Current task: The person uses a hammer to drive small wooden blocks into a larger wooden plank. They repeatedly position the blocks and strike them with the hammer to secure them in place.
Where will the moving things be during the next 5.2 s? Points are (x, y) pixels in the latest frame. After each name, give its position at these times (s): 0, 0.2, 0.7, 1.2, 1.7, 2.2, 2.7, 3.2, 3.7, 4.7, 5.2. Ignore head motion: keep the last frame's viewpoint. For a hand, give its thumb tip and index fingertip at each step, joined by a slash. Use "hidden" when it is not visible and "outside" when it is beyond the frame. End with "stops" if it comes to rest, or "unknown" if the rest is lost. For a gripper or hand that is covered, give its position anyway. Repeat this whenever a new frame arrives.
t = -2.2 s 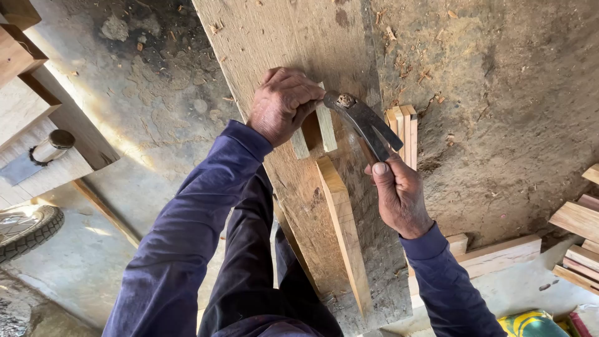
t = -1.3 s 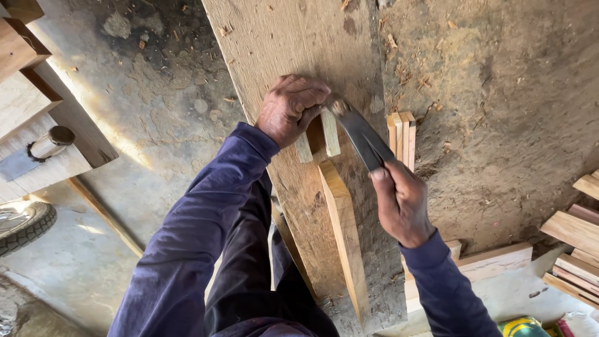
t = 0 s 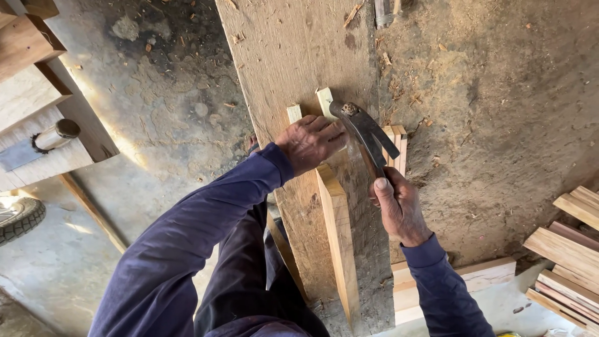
claw hammer: (369, 145) (376, 146) (374, 131) (367, 126) (377, 127) (398, 140) (408, 154) (356, 118) (367, 104) (357, 116) (367, 107)
small pale wooden block: (328, 110) (330, 108) (327, 107) (331, 102) (329, 101) (327, 94) (328, 98) stops
right hand: (382, 182)/(372, 185) (388, 185)/(378, 190) (386, 168)/(377, 178) (382, 164)/(371, 166) (387, 171)/(377, 176) (408, 189)/(384, 162) (411, 196)/(390, 167) (372, 155)/(366, 161) (379, 146)/(373, 160) (369, 149)/(364, 153) (378, 149)/(373, 161)

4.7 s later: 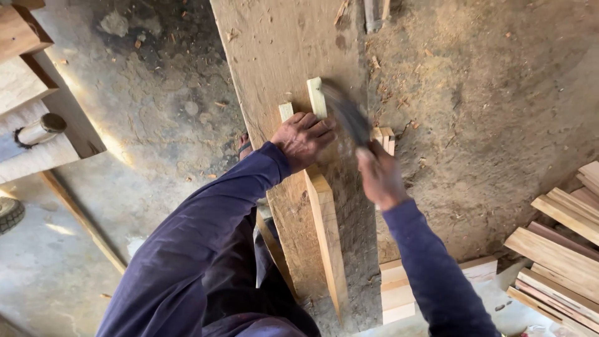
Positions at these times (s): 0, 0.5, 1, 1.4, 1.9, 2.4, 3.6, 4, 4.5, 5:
claw hammer: (350, 120) (359, 111) (375, 131) (356, 114) (376, 143) (393, 153) stops
long wooden plank: (328, 239) (328, 239) (328, 239) (328, 239) (328, 239) (328, 239) (328, 239) (328, 239) (328, 239) (335, 223)
small pale wooden block: (287, 113) (288, 115) (290, 112) (288, 114) (274, 85) (288, 88) (305, 94) (303, 103) (297, 106) (297, 109)
small pale wooden block: (318, 103) (319, 104) (320, 102) (319, 105) (319, 77) (351, 105) stops
left hand: (324, 140)/(334, 130) (322, 141)/(333, 132) (323, 141)/(335, 132) (323, 145)/(331, 135) (319, 125)/(335, 108) (265, 124)/(254, 107) (307, 124)/(307, 71) (304, 128)/(312, 59) (313, 124)/(324, 78) (321, 128)/(322, 78)
right hand: (363, 151)/(358, 154) (371, 151)/(366, 162) (379, 167)/(364, 164) (365, 143)/(364, 160) (367, 172)/(374, 185) (357, 291)/(360, 290) (392, 284)/(394, 287) (373, 271)/(375, 260) (375, 275)/(376, 275) (332, 257)/(343, 248)

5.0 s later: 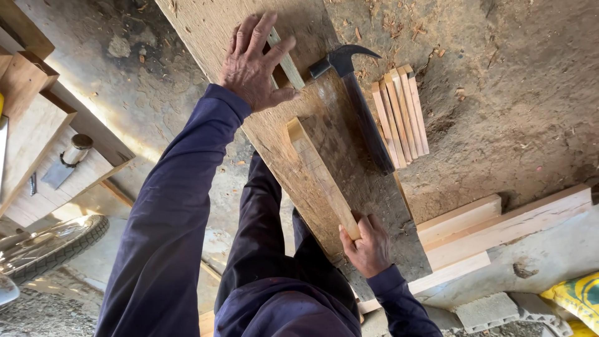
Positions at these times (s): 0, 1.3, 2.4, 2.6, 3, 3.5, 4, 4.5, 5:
long wooden plank: (329, 189) (332, 159) (328, 142) (324, 137) (325, 136) (326, 136) (326, 135) stops
small pale wooden block: (271, 80) (279, 71) (282, 77) (281, 76) (282, 76) (277, 73) stops
left hand: (300, 93)/(289, 40) (278, 61)/(281, 33) (289, 111)/(281, 29) (288, 112)/(279, 26) (293, 110)/(279, 23) (292, 109)/(273, 19) (291, 108)/(277, 17) (293, 106)/(277, 19) (293, 106)/(278, 23)
right hand: (342, 226)/(352, 216) (343, 208)/(352, 193) (339, 191)/(351, 173) (336, 187)/(348, 168) (338, 185)/(350, 166) (337, 185)/(352, 171) (338, 183)/(352, 171) (342, 182)/(353, 162) (342, 181)/(352, 162)

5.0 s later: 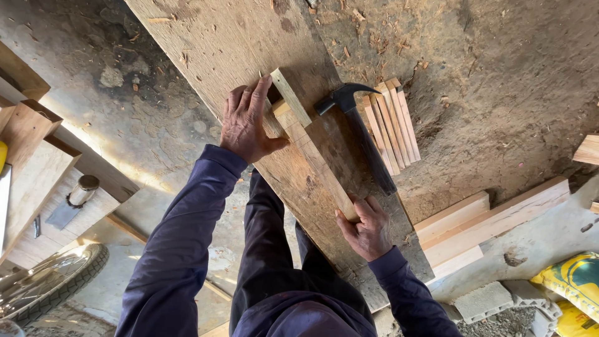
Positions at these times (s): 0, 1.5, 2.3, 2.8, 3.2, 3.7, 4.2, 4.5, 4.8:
claw hammer: (360, 129) (360, 129) (400, 120) (346, 194) (302, 161) (293, 157) (335, 215) (329, 225) (317, 219)
long wooden plank: (317, 166) (330, 188) stops
small pale wooden block: (270, 119) (278, 123) (285, 123) (288, 130) (289, 128) (286, 123) (287, 122) (296, 117) (303, 119)
left hand: (286, 146)/(265, 76) (276, 178)/(279, 171) (274, 113)/(275, 107) (278, 113)/(280, 107) (282, 113)/(283, 102) (277, 110)/(280, 99) (279, 109)/(281, 93) (272, 109)/(286, 81) (287, 106)/(302, 83)
right hand: (338, 211)/(346, 193) (367, 172)/(372, 158) (395, 149)/(404, 141) (322, 255)/(325, 222) (309, 201)/(304, 179) (300, 196)/(297, 178) (325, 252)/(317, 234) (315, 261)/(308, 240) (307, 254)/(303, 236)

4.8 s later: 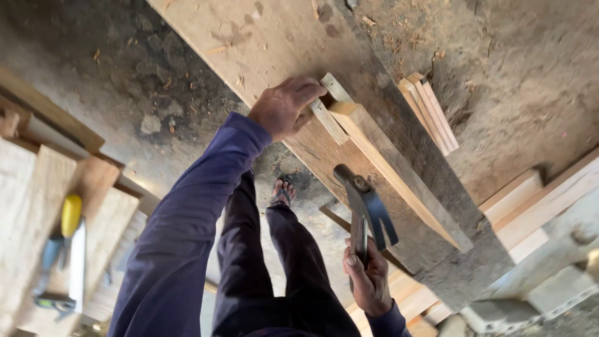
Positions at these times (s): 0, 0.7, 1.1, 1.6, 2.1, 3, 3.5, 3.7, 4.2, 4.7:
claw hammer: (360, 217) (365, 223) (350, 224) (323, 227) (335, 179) (341, 170) (356, 188) (340, 159) (343, 157) (358, 176)
small pale wooden block: (328, 122) (332, 114) (331, 114) (322, 115) (321, 124) (316, 127) (320, 122) (318, 125) (321, 122) (319, 131)
left hand: (310, 113)/(322, 87) (317, 117)/(330, 101) (315, 114)/(329, 101) (309, 109)/(319, 102) (301, 107)/(310, 106) (304, 108)/(311, 107) (304, 105)/(314, 104) (302, 104)/(313, 101) (305, 109)/(312, 108) (300, 110)/(303, 107)
right hand: (357, 253)/(348, 237) (373, 235)/(383, 230) (358, 241)/(365, 232) (327, 239)/(331, 229) (327, 208)/(320, 205) (337, 200)/(324, 206) (340, 210)/(329, 209) (337, 191)/(326, 198) (335, 190)/(323, 199) (350, 207)/(331, 205)

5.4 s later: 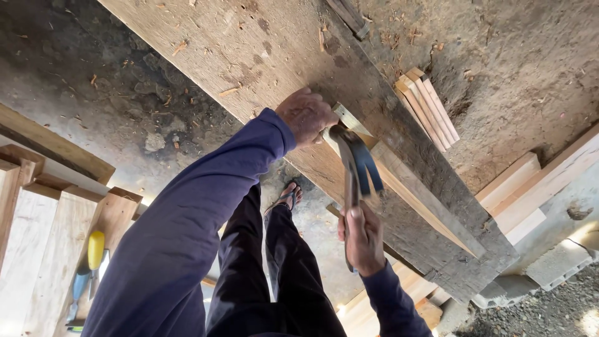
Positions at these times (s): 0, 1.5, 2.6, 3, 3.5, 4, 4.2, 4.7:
claw hammer: (353, 180) (385, 204) (398, 276) (516, 260) (484, 238) (491, 277) (495, 299) (495, 299)
small pale wooden block: (333, 143) (338, 144) (340, 145) (356, 145) (356, 145) (327, 151) (327, 153) (337, 157)
small pale wooden block: (353, 122) (353, 122) (353, 122) (353, 122) (353, 122) (334, 125) (332, 125) (348, 135)
left hand: (320, 134)/(331, 129) (335, 120)/(327, 132) (327, 133)/(331, 124) (325, 158)/(330, 128) (334, 170)/(315, 157) (345, 171)/(320, 157) (346, 172)/(322, 159) (352, 171)/(339, 163)
right hand: (356, 210)/(345, 218) (358, 229)/(343, 221) (399, 272)/(391, 270) (504, 281)/(499, 281) (481, 257)/(496, 251) (356, 142)/(349, 130) (352, 144)/(347, 133) (433, 219)/(416, 167)

